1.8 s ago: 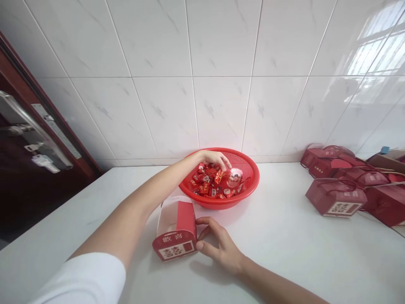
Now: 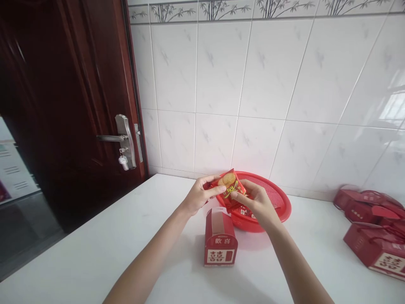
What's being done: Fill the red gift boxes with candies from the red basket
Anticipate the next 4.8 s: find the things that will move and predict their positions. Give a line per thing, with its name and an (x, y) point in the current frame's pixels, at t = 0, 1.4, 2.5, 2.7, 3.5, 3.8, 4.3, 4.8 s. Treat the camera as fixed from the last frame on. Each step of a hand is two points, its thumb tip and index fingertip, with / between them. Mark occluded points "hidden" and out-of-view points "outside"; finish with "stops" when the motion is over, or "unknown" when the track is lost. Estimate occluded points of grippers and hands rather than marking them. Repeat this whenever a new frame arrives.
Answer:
red and gold biscuit packet: (230, 187) (235, 203) (234, 193) (234, 194) stops
red candy with white label: (208, 185) (212, 199) stops
left hand: (231, 188)/(229, 182) (231, 202)/(231, 203) (231, 198)/(227, 204) (232, 199)/(226, 205) (232, 196)/(222, 205) (232, 196)/(226, 205) (233, 199)/(230, 206) (233, 201)/(229, 208)
right hand: (231, 191)/(228, 186) (239, 187)/(238, 191) (239, 187)/(242, 192) (239, 188)/(241, 192) (241, 186)/(237, 187) (239, 187)/(236, 187) (238, 187)/(236, 189) (238, 187)/(236, 190)

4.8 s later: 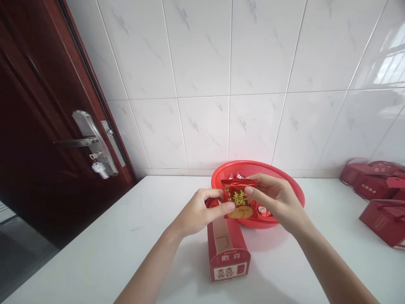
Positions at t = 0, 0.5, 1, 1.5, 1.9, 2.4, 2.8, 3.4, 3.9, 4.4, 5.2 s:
red gift box: (228, 251) (228, 251) (228, 251) (228, 251) (227, 252) (227, 253) (226, 252) (229, 255) (231, 257) (231, 262) (234, 269)
red and gold biscuit packet: (239, 198) (240, 199) (238, 201) (236, 198) (227, 205) (217, 228) (219, 231) (232, 228) (228, 243) (228, 250) (230, 258)
red candy with white label: (211, 203) (214, 202) (210, 202) (201, 210) (205, 216) (206, 217) (206, 216) (204, 217) (203, 220) (203, 222) (203, 228)
left hand: (239, 205)/(235, 212) (238, 206)/(234, 212) (235, 207)/(231, 211) (224, 214)/(218, 224) (222, 227)/(217, 225) (211, 229)/(221, 232) (217, 231)/(226, 228) (218, 232)/(230, 225) (218, 240)/(227, 223) (217, 248)/(227, 223) (214, 263)/(229, 237)
right hand: (244, 187)/(241, 190) (244, 189)/(241, 189) (243, 190)/(241, 190) (245, 187)/(243, 187) (239, 195)/(238, 197) (234, 219)/(234, 216) (236, 219)/(236, 218) (239, 211)/(236, 214) (233, 230)/(228, 232) (236, 240)/(220, 231) (246, 239)/(223, 249)

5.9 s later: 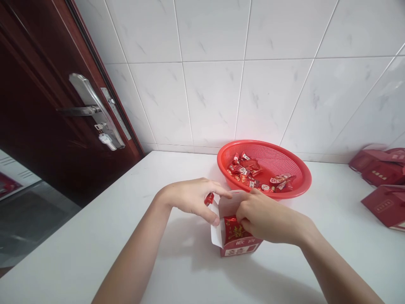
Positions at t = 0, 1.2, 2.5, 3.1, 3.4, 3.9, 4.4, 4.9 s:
red gift box: (238, 231) (246, 237) stops
small orange-red candy: hidden hidden (245, 171) (243, 183) (237, 228) hidden hidden hidden
red candy with white label: (209, 199) (211, 196) (214, 174) (204, 170) (200, 176) (222, 194) (238, 175) (244, 167)
left hand: (219, 227)/(238, 200) (233, 215)/(239, 199) (247, 177)/(241, 178) (234, 174)/(232, 173) (228, 157)/(230, 160) (233, 149)/(252, 161) (239, 156)/(253, 167) (241, 174)/(245, 163)

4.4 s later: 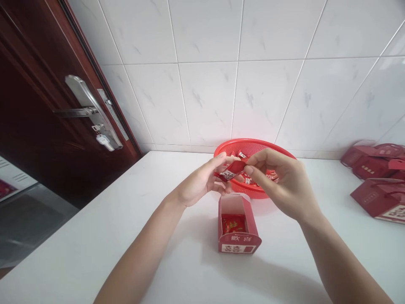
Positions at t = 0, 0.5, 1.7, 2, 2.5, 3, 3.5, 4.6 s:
red candy with white label: (231, 171) (236, 163) (236, 164) (235, 165) (239, 162) (238, 163) (236, 159) (237, 163)
left hand: (232, 154)/(246, 164) (233, 170)/(238, 160) (234, 168)/(233, 157) (235, 170)/(232, 156) (235, 164)/(239, 169) (235, 168)/(232, 178) (232, 162)/(232, 171) (236, 171)/(226, 179)
right hand: (247, 168)/(249, 173) (250, 158)/(250, 161) (242, 165)/(241, 159) (242, 166)/(240, 159) (244, 163)/(244, 158) (248, 164)/(244, 158) (245, 161)/(254, 176) (244, 163)/(247, 173)

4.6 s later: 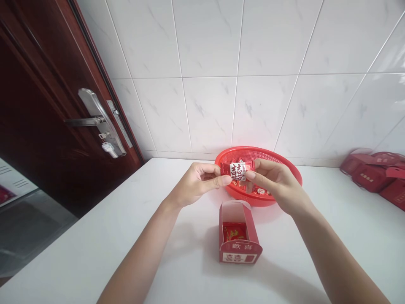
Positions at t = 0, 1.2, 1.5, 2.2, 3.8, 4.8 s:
red gift box: (239, 234) (239, 234) (239, 234) (239, 234) (238, 253) (230, 242)
red and gold biscuit packet: (235, 232) (235, 232) (235, 232) (235, 232) (226, 238) (226, 234)
small orange-red candy: hidden hidden hidden hidden (229, 259) (232, 250)
red candy with white label: (237, 171) (237, 176) (237, 176) (241, 208) (240, 242) (221, 249)
left hand: (237, 179)/(227, 187) (234, 176)/(233, 180) (235, 176)/(233, 179) (231, 217)/(235, 220) (220, 243)/(229, 240) (212, 228)/(226, 220)
right hand: (244, 171)/(247, 180) (243, 177)/(252, 184) (243, 176)/(250, 185) (250, 203)/(250, 207) (247, 224)/(241, 239) (242, 225)/(231, 235)

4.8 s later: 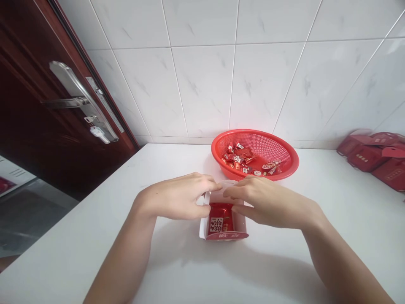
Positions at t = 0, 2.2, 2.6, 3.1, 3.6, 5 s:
left hand: (208, 207)/(222, 200) (221, 219)/(226, 212) (221, 220)/(226, 212) (221, 220)/(224, 212) (218, 212)/(206, 211) (220, 212)/(211, 206)
right hand: (237, 203)/(226, 212) (242, 208)/(239, 215) (241, 209)/(240, 215) (241, 208)/(243, 213) (237, 191)/(244, 199) (238, 203)/(239, 209)

